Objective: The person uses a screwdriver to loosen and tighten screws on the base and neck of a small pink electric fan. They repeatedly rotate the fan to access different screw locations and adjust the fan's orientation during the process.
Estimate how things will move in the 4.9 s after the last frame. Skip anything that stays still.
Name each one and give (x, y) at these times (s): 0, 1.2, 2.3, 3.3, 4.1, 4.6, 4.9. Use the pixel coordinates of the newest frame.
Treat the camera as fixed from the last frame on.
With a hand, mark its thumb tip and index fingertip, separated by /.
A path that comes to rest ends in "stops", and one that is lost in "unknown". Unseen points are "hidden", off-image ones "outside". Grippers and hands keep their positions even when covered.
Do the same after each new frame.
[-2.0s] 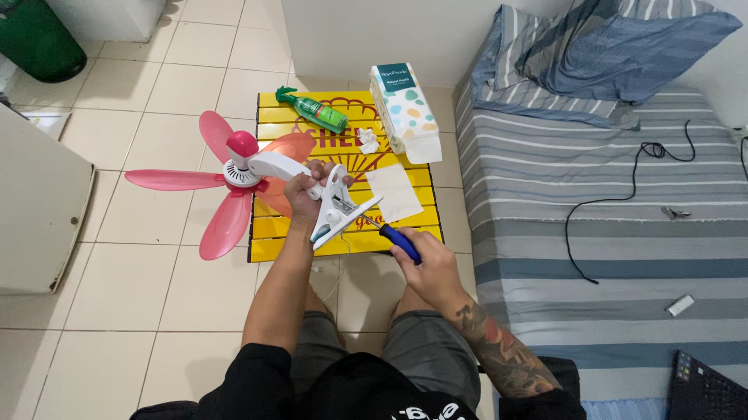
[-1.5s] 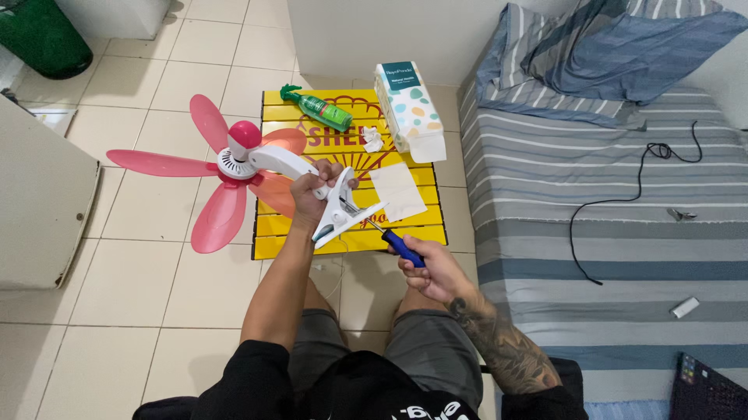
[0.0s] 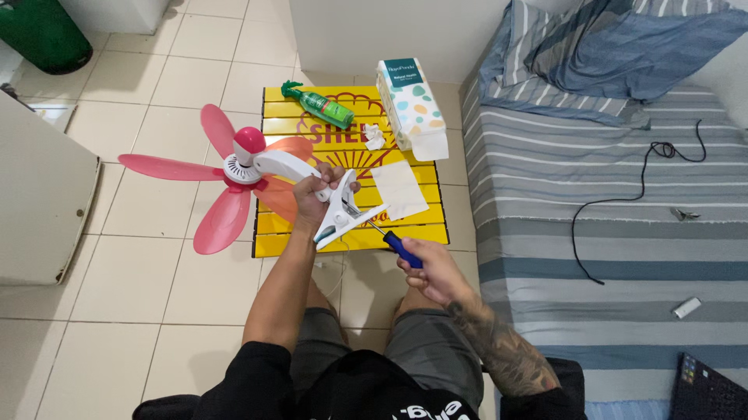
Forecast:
pink and white clip fan: (267, 165) (265, 166) (276, 160) (286, 155) (298, 137) (314, 116) (314, 115)
blue-handled screwdriver: (393, 241) (386, 239) (400, 225) (392, 236) (401, 218) (400, 205) (390, 210)
left hand: (321, 184)/(324, 182) (316, 182)/(319, 179) (333, 157)/(336, 158) (340, 167)/(336, 171) (353, 165)/(358, 168) (349, 153)/(353, 144) (344, 155)/(354, 146)
right hand: (409, 241)/(398, 248) (390, 256)/(396, 235) (404, 240)/(410, 222) (401, 241)/(394, 250) (400, 204)/(380, 215) (387, 218)/(382, 211) (387, 216)/(377, 218)

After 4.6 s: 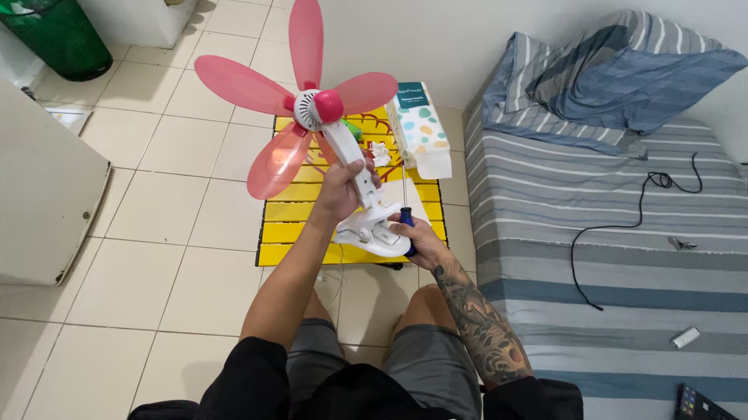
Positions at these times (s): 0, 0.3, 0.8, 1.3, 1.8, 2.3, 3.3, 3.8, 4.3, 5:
pink and white clip fan: (328, 126) (329, 125) (332, 122) (317, 130) (318, 128) (320, 127) (317, 133) (304, 131) (305, 138) (313, 130)
blue-handled screwdriver: (406, 215) (396, 219) (402, 218) (389, 224) (395, 221) (398, 223) (394, 218) (401, 209) (388, 219) hidden
left hand: (360, 161)/(365, 153) (356, 163)/(366, 155) (360, 167)/(368, 155) (366, 167)/(364, 164) (363, 167)/(361, 172) (366, 166)/(361, 171) (348, 176)/(348, 169) (353, 162)/(348, 161) (359, 169)/(357, 167) (360, 162)/(355, 151)
right hand: (393, 226)/(388, 220) (392, 225)/(383, 227) (393, 225)/(383, 221) (392, 230)/(378, 227) (388, 230)/(375, 226) (388, 233)/(377, 228) (386, 228)/(380, 229) (395, 220)/(395, 208) (387, 232)/(391, 213) (376, 210)/(367, 202)

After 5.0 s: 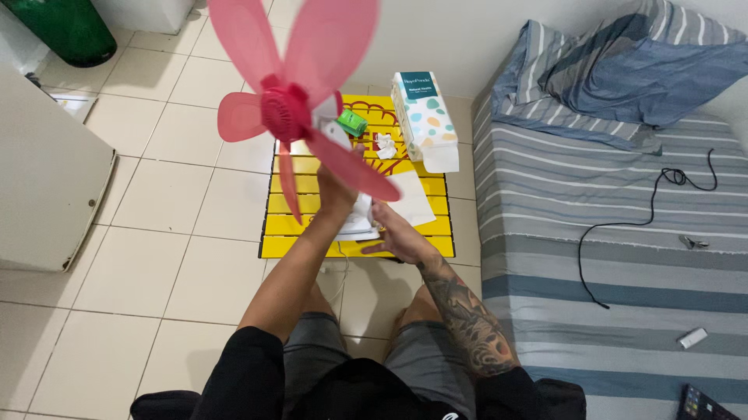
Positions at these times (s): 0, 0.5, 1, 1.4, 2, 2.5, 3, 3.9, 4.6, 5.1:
pink and white clip fan: (316, 125) (355, 131) (354, 126) (360, 130) (354, 130) (358, 130) (353, 136) (360, 131) (338, 129) (322, 126)
left hand: (364, 159)/(359, 147) (365, 162)/(359, 159) (369, 151)/(363, 145) (363, 163)/(363, 158) (369, 166)/(366, 163) (376, 168)/(373, 166) (353, 162)/(356, 158) (377, 174)/(370, 177) (366, 173)/(370, 173) (370, 158)/(372, 167)
right hand: (380, 209)/(371, 199) (380, 221)/(371, 212) (371, 222)/(358, 226) (376, 226)/(364, 230) (375, 224)/(365, 226) (375, 224)/(364, 228) (379, 228)/(369, 229) (376, 227)/(365, 232) (372, 225)/(359, 231) (375, 222)/(375, 221)

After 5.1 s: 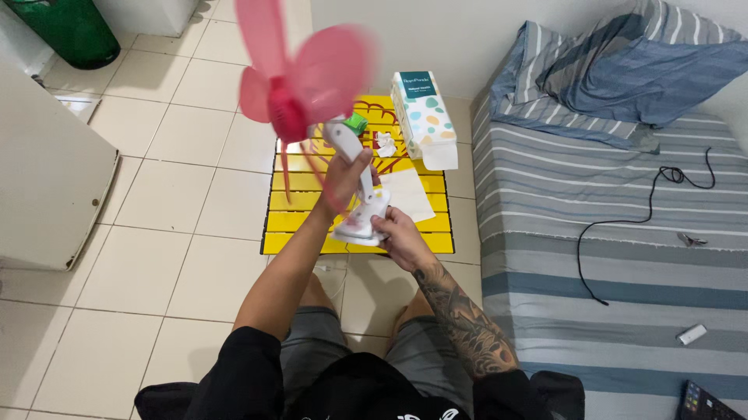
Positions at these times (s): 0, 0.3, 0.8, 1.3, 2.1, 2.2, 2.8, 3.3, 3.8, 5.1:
pink and white clip fan: (320, 123) (301, 137) (292, 155) (301, 155) (298, 143) (297, 143) (312, 131) (315, 131) (317, 130) (311, 138)
left hand: (368, 153)/(369, 163) (355, 150)/(365, 158) (343, 162)/(349, 158) (328, 160)/(331, 158) (333, 173)/(335, 165) (334, 173)/(336, 164) (331, 200)/(340, 180) (339, 204)/(347, 181) (343, 204)/(349, 180) (352, 176)/(350, 174)
right hand: (373, 216)/(373, 216) (377, 219)/(378, 208) (380, 232)/(386, 195) (378, 235)/(421, 184) (373, 245)/(386, 208) (373, 245)/(387, 209) (377, 262)/(372, 217) (381, 225)/(365, 216) (375, 224)/(364, 215) (403, 211)/(377, 220)

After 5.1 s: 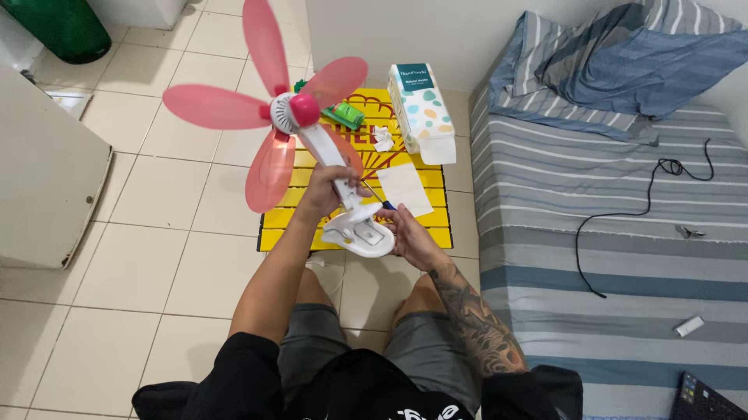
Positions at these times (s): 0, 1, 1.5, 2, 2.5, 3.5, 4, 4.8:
pink and white clip fan: (309, 132) (295, 141) (287, 148) (298, 149) (285, 145) (291, 146) (296, 142) (299, 140)
blue-handled screwdriver: (387, 205) (393, 195) (452, 202) (462, 239) (431, 244) (410, 243) (401, 244) (400, 253)
left hand: (350, 171)/(349, 169) (326, 148)/(334, 150) (297, 132)/(319, 130) (296, 132)/(319, 130) (307, 136)/(312, 132) (314, 138)/(318, 140) (323, 141)/(325, 138) (329, 143)/(328, 143)
right hand: (403, 206)/(377, 216) (403, 209)/(411, 211) (457, 209)/(457, 201) (446, 224)/(452, 209) (429, 244)/(428, 231) (413, 245)/(409, 235) (411, 247)/(404, 238) (418, 241)/(398, 252)

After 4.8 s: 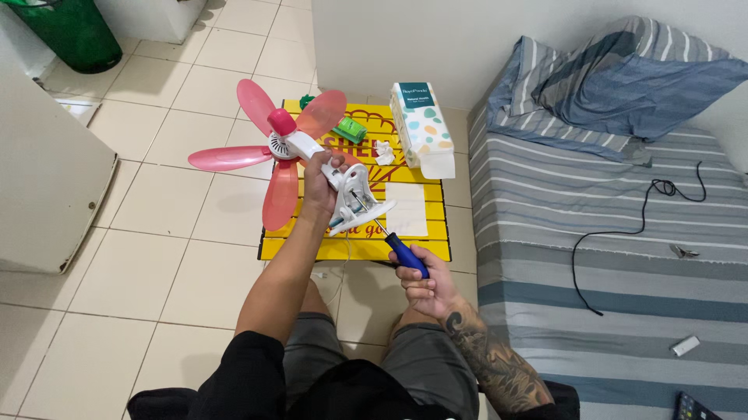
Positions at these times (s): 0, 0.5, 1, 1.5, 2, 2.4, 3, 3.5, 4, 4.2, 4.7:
right hand: (414, 247)/(394, 257) (411, 247)/(392, 255) (402, 255)/(390, 259) (396, 258)/(405, 237) (400, 260)/(400, 253) (412, 248)/(401, 246) (395, 259)/(394, 243) (397, 251)/(388, 257) (393, 259)/(386, 251) (386, 273)/(393, 258) (393, 253)/(402, 233)

